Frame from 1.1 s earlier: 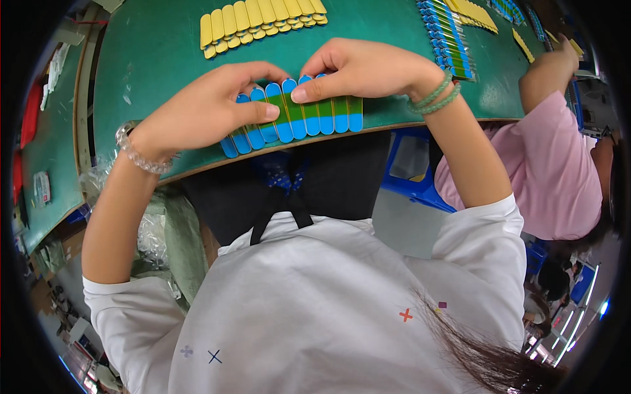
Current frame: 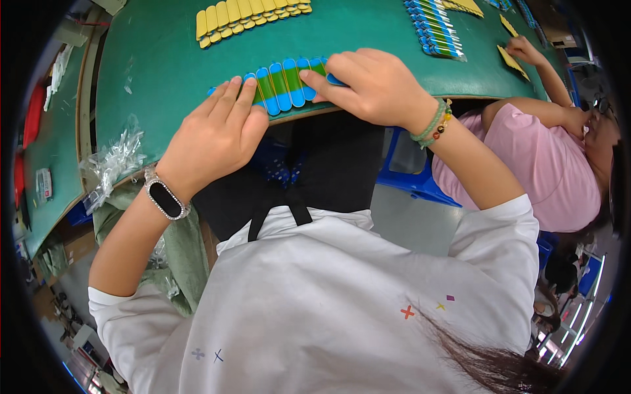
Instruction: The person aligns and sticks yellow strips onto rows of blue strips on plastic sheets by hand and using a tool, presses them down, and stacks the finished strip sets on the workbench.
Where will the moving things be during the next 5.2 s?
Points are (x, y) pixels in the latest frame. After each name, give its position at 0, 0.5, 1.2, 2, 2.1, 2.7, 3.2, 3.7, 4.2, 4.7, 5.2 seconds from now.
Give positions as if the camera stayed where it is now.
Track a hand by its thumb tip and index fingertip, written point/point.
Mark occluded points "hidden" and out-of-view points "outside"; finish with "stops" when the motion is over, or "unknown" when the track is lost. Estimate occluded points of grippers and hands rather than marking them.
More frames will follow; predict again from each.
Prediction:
row of yellow-backed blue-green strips: (279, 87) (285, 97) (313, 172) (293, 113) (289, 104) (283, 80) (287, 48) (254, 4) outside stops
clear plastic film: hidden hidden (297, 85) (297, 85) (297, 85) (297, 85) (297, 85) (297, 85) (297, 85) (236, 106) (125, 150)
single small yellow strip: hidden hidden hidden hidden hidden (404, 98) (382, 48) hidden hidden hidden hidden
left hand: (253, 117)/(245, 111) (259, 133)/(274, 86) (270, 209)/(280, 188) (212, 135)/(189, 86) (210, 128)/(186, 82) (208, 112)/(186, 71) (215, 80)/(193, 51) (197, 25)/(190, 2) (287, 67)/(288, 35) (193, 75)/(197, 78) (107, 153)/(103, 150)
right hand: (325, 95)/(311, 81) (314, 123)/(294, 80) (350, 177)/(334, 149) (374, 90)/(369, 112) (377, 82)/(366, 99) (382, 68)/(354, 65) (358, 44)/(340, 35) outside outside outside outside

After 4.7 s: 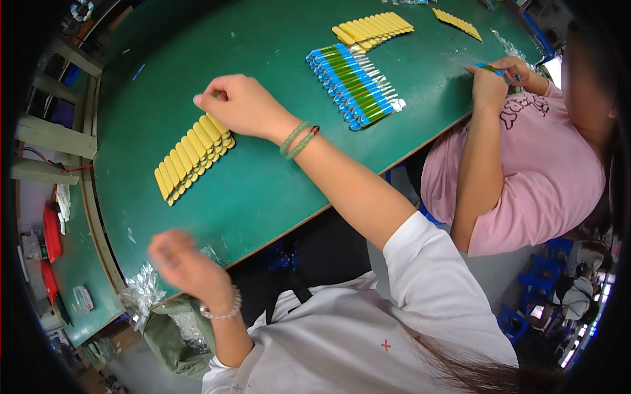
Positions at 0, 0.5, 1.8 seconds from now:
stack of blue-green strip sheets: (355, 86) (355, 86) (328, 98)
clear plastic film: (208, 255) (147, 277) hidden
left hand: (170, 237)/(175, 236) (134, 281)/(130, 279) (288, 196)/(293, 174)
right hand: (196, 102)/(212, 109) (193, 115)/(202, 120) (342, 121)/(345, 89)

